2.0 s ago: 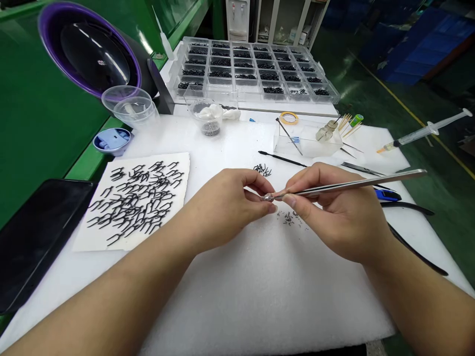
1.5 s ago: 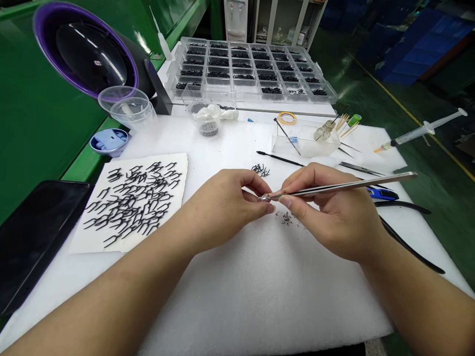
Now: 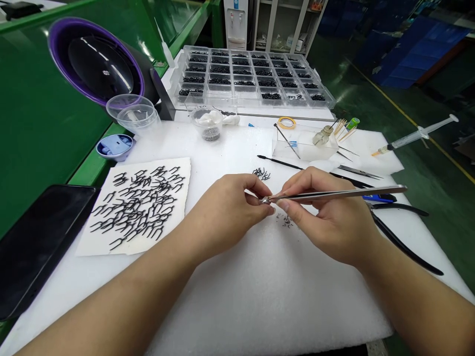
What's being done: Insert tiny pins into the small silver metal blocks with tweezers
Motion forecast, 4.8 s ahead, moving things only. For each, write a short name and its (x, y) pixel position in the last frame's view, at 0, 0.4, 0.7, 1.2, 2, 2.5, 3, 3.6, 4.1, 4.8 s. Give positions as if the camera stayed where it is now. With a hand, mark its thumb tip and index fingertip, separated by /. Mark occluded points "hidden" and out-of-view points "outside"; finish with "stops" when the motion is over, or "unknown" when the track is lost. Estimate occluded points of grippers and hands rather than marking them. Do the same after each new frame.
long steel tweezers: (338, 194) (333, 190) (334, 189) (341, 186) (346, 184) (345, 184) (335, 231) (335, 233) (340, 235) (372, 189)
left hand: (276, 206)/(271, 206) (275, 205)/(269, 207) (274, 205)/(274, 204) (274, 197)/(279, 193) (274, 199)/(280, 193) (271, 200)/(279, 193) (269, 203)/(277, 196) (274, 204)/(284, 201) (271, 202)/(281, 197) (268, 197)/(273, 193)
right hand: (282, 204)/(288, 204) (279, 203)/(286, 207) (281, 203)/(289, 206) (281, 199)/(290, 203) (281, 198)/(295, 202) (282, 198)/(293, 203) (283, 212)/(286, 220) (285, 214)/(287, 223) (286, 213)/(289, 221) (293, 196)/(301, 198)

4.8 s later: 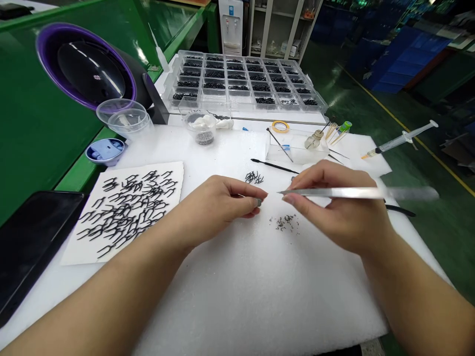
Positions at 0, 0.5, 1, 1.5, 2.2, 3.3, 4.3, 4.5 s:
long steel tweezers: (358, 193) (312, 193) (312, 198) (310, 199) (332, 191) (328, 199) (332, 235) (336, 237)
left hand: (261, 201)/(266, 197) (262, 200)/(259, 189) (265, 202)/(258, 194) (264, 205)/(256, 199) (269, 210)/(263, 209) (268, 215)/(262, 211) (265, 202)/(263, 202) (267, 202)/(263, 202)
right hand: (285, 200)/(292, 202) (289, 214)/(281, 213) (290, 215)/(280, 218) (289, 215)/(278, 219) (278, 208)/(279, 210) (277, 210)/(275, 212) (278, 212)/(271, 218) (279, 212)/(272, 217)

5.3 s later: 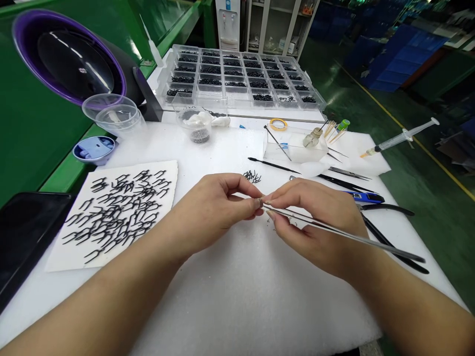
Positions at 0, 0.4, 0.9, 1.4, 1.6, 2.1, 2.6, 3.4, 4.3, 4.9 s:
long steel tweezers: (342, 232) (342, 234) (341, 243) (348, 242) (351, 238) (349, 242) (349, 226) (262, 169) (275, 170) (296, 177)
small silver metal block: (261, 203) (261, 204) (261, 205) (261, 205) (261, 206) (260, 206) (258, 205) (238, 183) (243, 186) (254, 192)
black U-shaped plastic clip: hidden hidden hidden hidden hidden hidden hidden hidden (261, 183) (268, 191)
left hand: (268, 202)/(263, 203) (265, 203)/(262, 202) (264, 206)/(262, 204) (265, 205)/(262, 205) (261, 206)/(262, 205) (262, 206)/(262, 204) (259, 206)/(260, 204) (241, 184)/(243, 178) (252, 196)/(246, 184) (264, 203)/(259, 192)
right hand: (276, 213)/(270, 213) (276, 213)/(269, 212) (276, 216)/(273, 221) (276, 217)/(271, 219) (276, 216)/(271, 215) (276, 217)/(270, 217) (282, 210)/(280, 210) (273, 182)/(256, 172) (270, 185)/(268, 192) (270, 192)/(270, 197)

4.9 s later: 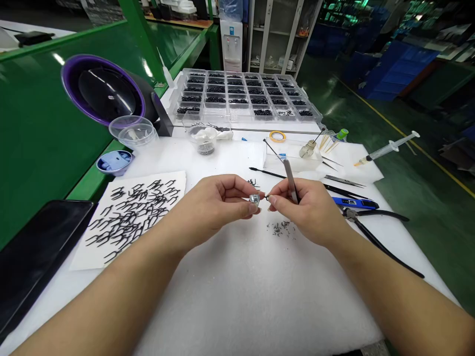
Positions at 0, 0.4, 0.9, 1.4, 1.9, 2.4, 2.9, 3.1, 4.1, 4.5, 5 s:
long steel tweezers: (292, 185) (292, 185) (293, 186) (292, 192) (290, 190) (289, 192) (288, 193) (286, 193) (279, 202) (277, 208) (278, 207)
small silver metal block: (254, 199) (255, 200) (256, 203) (256, 203) (259, 209) (259, 210) (259, 211) (259, 211) (256, 212) stops
black U-shaped plastic clip: (267, 198) (266, 198) (268, 199) (266, 201) (266, 208) (266, 209) (266, 209) (264, 208) (263, 213) stops
left hand: (263, 209)/(259, 199) (263, 210)/(259, 200) (265, 211)/(260, 202) (263, 208)/(259, 203) (266, 212)/(264, 209) (267, 214)/(266, 210) (266, 214)/(265, 210) (263, 214)/(265, 211) (256, 214)/(261, 213) (251, 212)/(260, 215) (251, 212)/(260, 216)
right hand: (269, 199)/(268, 203) (269, 199)/(266, 200) (271, 200)/(265, 201) (274, 203)/(271, 208) (270, 212)/(269, 215) (269, 213)/(267, 215) (269, 215)/(267, 219) (268, 215)/(268, 219) (270, 215)/(269, 222) stops

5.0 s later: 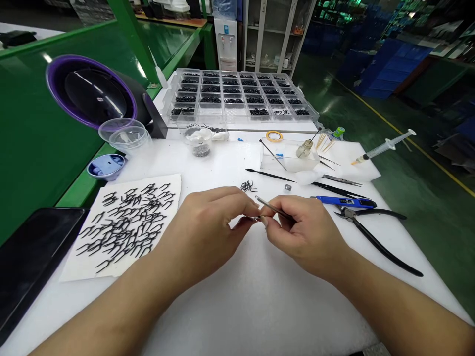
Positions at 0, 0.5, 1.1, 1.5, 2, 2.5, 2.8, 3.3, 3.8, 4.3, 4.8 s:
left hand: (249, 215)/(257, 219) (246, 212)/(256, 209) (242, 214)/(257, 215) (243, 214)/(258, 214) (243, 215)/(258, 217) (245, 214)/(261, 215) (245, 214)/(261, 214) (245, 216)/(261, 216) (246, 216)/(261, 215) (244, 216)/(267, 210) (246, 216)/(267, 212)
right hand: (269, 221)/(265, 228) (269, 220)/(264, 227) (270, 220)/(264, 227) (270, 222)/(263, 228) (271, 222)/(262, 227) (271, 223)/(263, 226) (270, 221)/(264, 226) (270, 222)/(264, 226) (270, 223)/(265, 228) (270, 224)/(272, 233) (270, 223)/(274, 233)

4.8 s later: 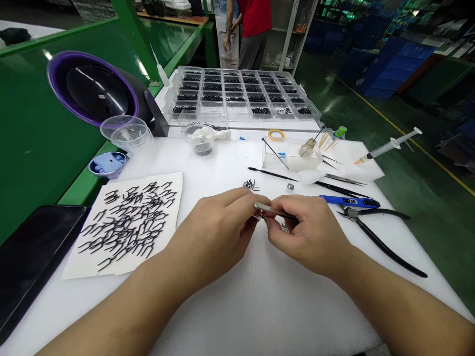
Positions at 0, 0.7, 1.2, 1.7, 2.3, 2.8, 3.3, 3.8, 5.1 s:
long steel tweezers: (276, 212) (298, 192) (297, 195) (309, 214) (326, 220) (342, 253) (319, 204) (302, 205) (303, 202)
small silver metal block: (257, 218) (249, 215) hidden hidden hidden hidden (249, 219) (249, 219) (257, 231)
black U-shaped plastic clip: (262, 216) (271, 200) (267, 201) (267, 205) (275, 213) (275, 224) hidden hidden hidden
left hand: (249, 214)/(270, 211) (259, 212)/(265, 212) (269, 206)/(263, 218) (275, 215)/(269, 217) (283, 217)/(275, 231) (298, 235)/(271, 240) (107, 244)/(109, 252) (93, 274)/(90, 255) (255, 233)/(263, 233)
right hand: (273, 222)/(277, 233) (274, 204)/(270, 207) (271, 205)/(268, 212) (268, 217)/(265, 214) (270, 225)/(286, 217) (272, 237)/(297, 230) (286, 196)/(315, 220) (280, 204)/(300, 223) (286, 210)/(287, 212)

